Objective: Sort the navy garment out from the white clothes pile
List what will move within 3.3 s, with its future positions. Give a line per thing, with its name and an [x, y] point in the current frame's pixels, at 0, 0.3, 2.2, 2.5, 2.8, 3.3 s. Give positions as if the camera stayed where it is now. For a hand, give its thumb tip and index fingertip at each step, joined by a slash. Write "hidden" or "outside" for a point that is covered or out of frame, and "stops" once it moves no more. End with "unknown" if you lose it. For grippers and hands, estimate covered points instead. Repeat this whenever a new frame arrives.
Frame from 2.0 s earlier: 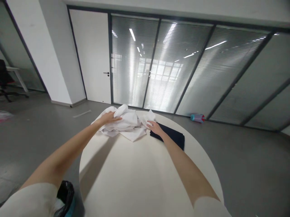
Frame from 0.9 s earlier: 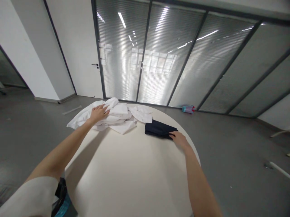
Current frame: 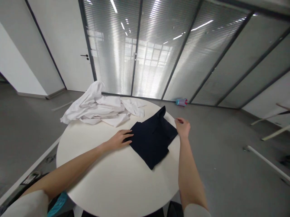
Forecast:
navy garment: [153, 139] [148, 144] [120, 168] [119, 168] [120, 165] [134, 128]
left hand: [131, 141]/[134, 135] [132, 144]/[130, 142] [128, 127]/[126, 122] [132, 152]/[130, 145] [130, 139]/[130, 138] [114, 129]/[112, 128]
right hand: [173, 120]/[173, 120] [154, 131]/[153, 124] [169, 189]/[162, 179] [147, 154]/[141, 148] [142, 134]/[141, 132] [166, 108]/[163, 107]

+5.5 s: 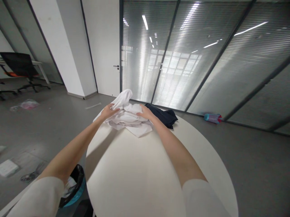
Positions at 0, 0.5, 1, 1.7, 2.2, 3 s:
left hand: [119, 109]/[115, 105] [118, 111]/[117, 111] [139, 136]/[142, 130] [138, 197]/[154, 175] stops
right hand: [136, 115]/[139, 105] [138, 119]/[138, 114] [166, 144]/[162, 138] [166, 205]/[157, 173] unknown

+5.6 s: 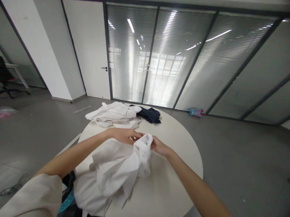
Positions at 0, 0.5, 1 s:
white shirt: [117, 170] [137, 159] [137, 159]
left hand: [140, 143]/[146, 138] [122, 126]/[125, 116] [126, 125]/[128, 116]
right hand: [143, 149]/[138, 139] [167, 136]/[161, 136] [165, 137]/[162, 136]

